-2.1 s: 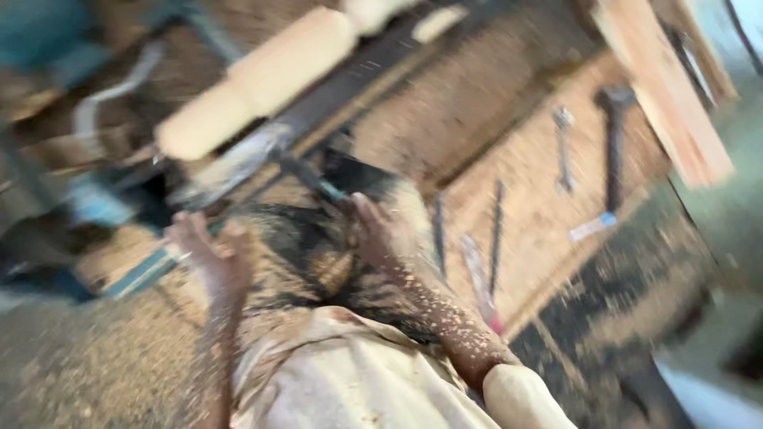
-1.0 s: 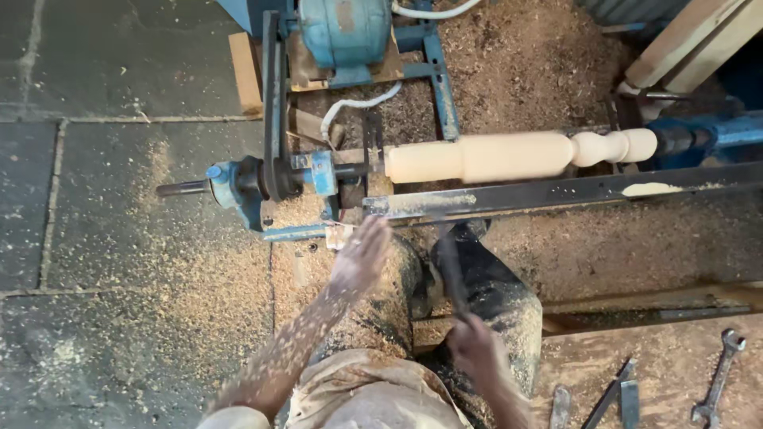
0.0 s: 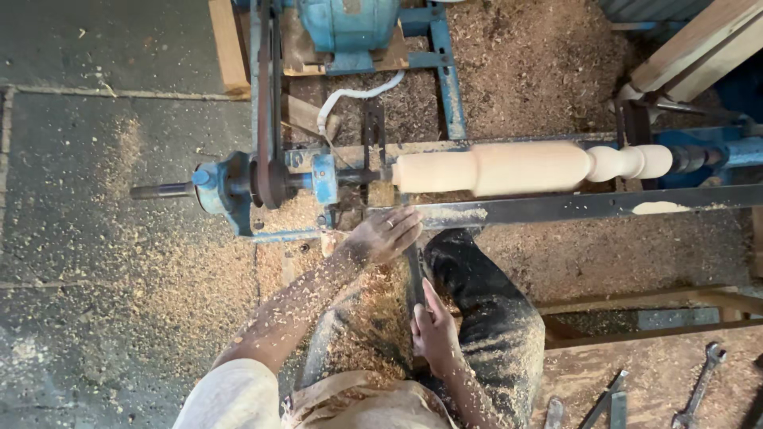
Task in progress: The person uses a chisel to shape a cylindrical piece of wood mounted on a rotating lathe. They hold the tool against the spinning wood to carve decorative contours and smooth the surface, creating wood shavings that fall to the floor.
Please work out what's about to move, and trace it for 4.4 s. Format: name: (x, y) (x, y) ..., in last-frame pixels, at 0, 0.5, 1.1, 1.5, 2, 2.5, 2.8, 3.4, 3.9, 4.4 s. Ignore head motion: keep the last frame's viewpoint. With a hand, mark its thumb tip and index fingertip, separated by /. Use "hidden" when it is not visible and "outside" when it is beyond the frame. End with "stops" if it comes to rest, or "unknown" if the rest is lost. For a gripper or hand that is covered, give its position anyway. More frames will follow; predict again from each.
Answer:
long dark turning chisel: (416, 280) (424, 285) (430, 285) (430, 283) (432, 285) (434, 285) (442, 298) (440, 300) (436, 297) (438, 292)
left hand: (410, 234)/(421, 224) (402, 229)/(418, 222) (403, 229)/(418, 221) (407, 236)/(420, 215) (409, 231)/(420, 213) (405, 232)/(417, 213) (404, 249)/(425, 230) (423, 276)/(426, 276) (408, 246)/(434, 225) (415, 239)/(433, 226)
right hand: (417, 308)/(424, 280) (423, 307)/(428, 278) (430, 303)/(431, 276) (431, 300)/(431, 272) (432, 297)/(435, 268) (436, 295)/(438, 265) (445, 302)/(443, 270) (431, 328)/(426, 327) (426, 321)/(430, 295) (430, 320)/(434, 293)

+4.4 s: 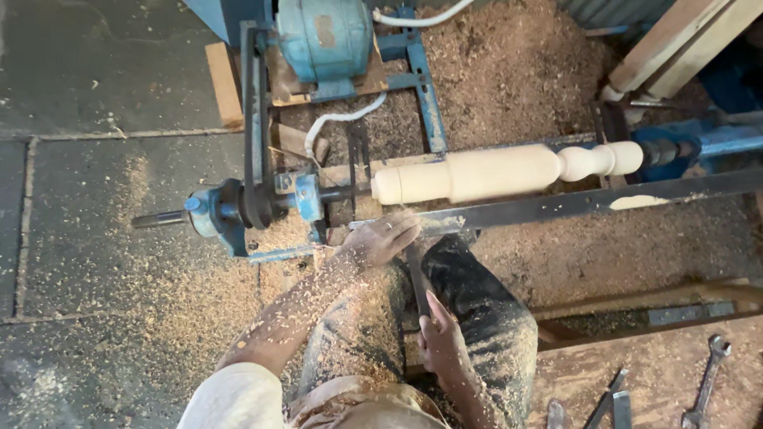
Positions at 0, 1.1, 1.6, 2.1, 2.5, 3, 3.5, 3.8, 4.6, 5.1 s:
right hand: (423, 319)/(427, 293) (410, 312)/(413, 288) (431, 319)/(427, 292) (438, 311)/(437, 286) (420, 314)/(422, 290) (426, 313)/(425, 288) (412, 313)/(414, 289) (410, 314)/(413, 290) (415, 309)/(417, 283) (416, 310)/(419, 283)

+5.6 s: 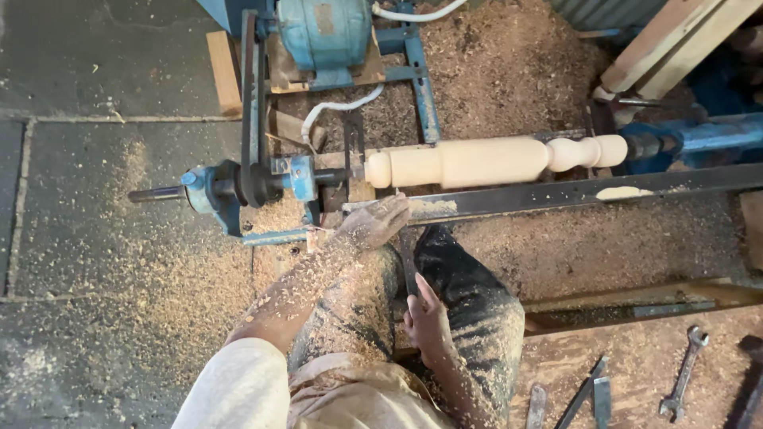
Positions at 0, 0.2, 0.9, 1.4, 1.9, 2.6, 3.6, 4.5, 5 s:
long dark turning chisel: (410, 272) (415, 271) (428, 267) (423, 268) (407, 274) (427, 268) hidden (418, 266) (426, 257)
left hand: (396, 224)/(410, 209) (393, 224)/(408, 209) (407, 216)/(407, 199) (396, 222)/(410, 204) (408, 221)/(413, 199) (395, 224)/(407, 206) (461, 283)/(457, 266) (404, 227)/(418, 215) (336, 237)/(401, 192)
right hand: (410, 298)/(414, 275) (419, 299)/(421, 273) (433, 293)/(433, 269) (428, 294)/(427, 272) (403, 299)/(410, 276) (436, 291)/(432, 269) (471, 307)/(476, 284) (419, 293)/(425, 270) (435, 286)/(437, 263)

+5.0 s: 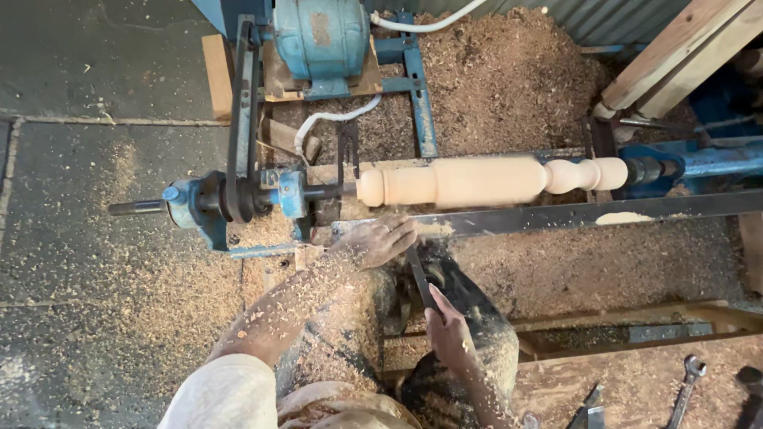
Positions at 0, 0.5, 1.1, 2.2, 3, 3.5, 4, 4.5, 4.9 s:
long dark turning chisel: (421, 281) (434, 276) (454, 295) (441, 285) (439, 284) (434, 287) (429, 286) (426, 289) (437, 288)
left hand: (328, 259)/(397, 215) (396, 249)/(416, 216) (461, 314)/(463, 309) (423, 236)/(440, 225) (414, 237)/(434, 229) (418, 241)/(434, 226) (421, 238)/(433, 221) (423, 245)/(436, 231) (419, 239)/(438, 230)
right hand: (430, 311)/(432, 285) (442, 303)/(442, 276) (447, 334)/(447, 326) (446, 317)/(448, 292) (444, 318)/(448, 292) (436, 316)/(436, 290) (430, 314)/(432, 287) (421, 316)/(428, 290) (435, 314)/(438, 287)

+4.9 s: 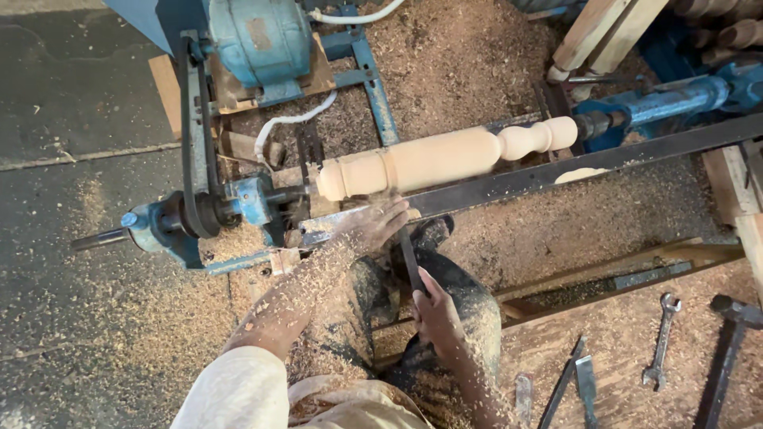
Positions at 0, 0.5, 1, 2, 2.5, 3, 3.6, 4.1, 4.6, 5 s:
long dark turning chisel: (414, 269) (416, 265) (424, 266) (411, 266) (417, 267) (400, 269) (391, 269) (389, 270) (389, 267) (416, 280)
left hand: (391, 225)/(408, 213) (390, 221)/(401, 206) (389, 224)/(405, 214) (397, 225)/(405, 207) (396, 226)/(404, 211) (397, 228)/(404, 214) (398, 226)/(400, 208) (401, 226)/(400, 205) (402, 226)/(402, 202) (383, 245)/(393, 227)
right hand: (414, 294)/(414, 268) (419, 290)/(418, 265) (435, 289)/(432, 269) (417, 288)/(414, 266) (427, 291)/(423, 270) (401, 295)/(400, 272) (390, 293)/(392, 271) (383, 290)/(389, 268) (383, 288)/(388, 265) (409, 300)/(411, 276)

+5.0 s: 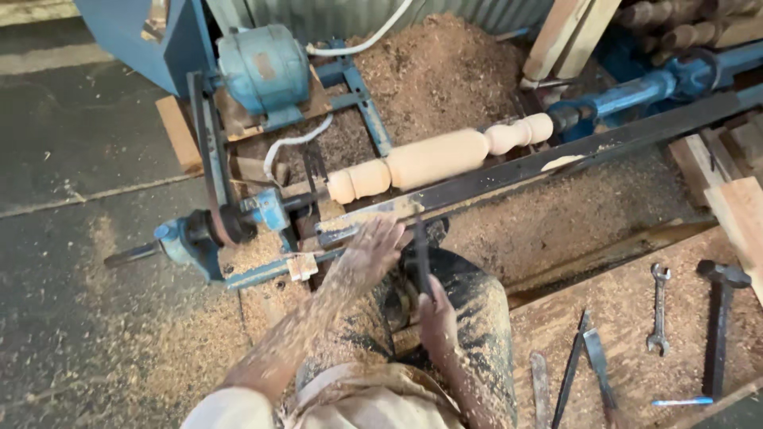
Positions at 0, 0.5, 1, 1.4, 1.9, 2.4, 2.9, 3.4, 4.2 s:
long dark turning chisel: (424, 274) (419, 249) (427, 263) (423, 262) (408, 269) (408, 267) (411, 267) (405, 267) (417, 255)
left hand: (391, 245)/(399, 228) (416, 258)/(420, 266) (391, 244)/(410, 224) (390, 239)/(406, 218) (391, 236)/(404, 215) (388, 238)/(401, 217) (395, 233)/(401, 213) (386, 232)/(404, 214) (391, 228)/(398, 212)
right hand: (421, 293)/(420, 271) (427, 281)/(433, 264) (437, 281)/(427, 267) (434, 281)/(426, 266) (412, 287)/(408, 271) (412, 287)/(410, 269) (417, 287)/(413, 269) (404, 285)/(404, 266) (425, 274)/(417, 255)

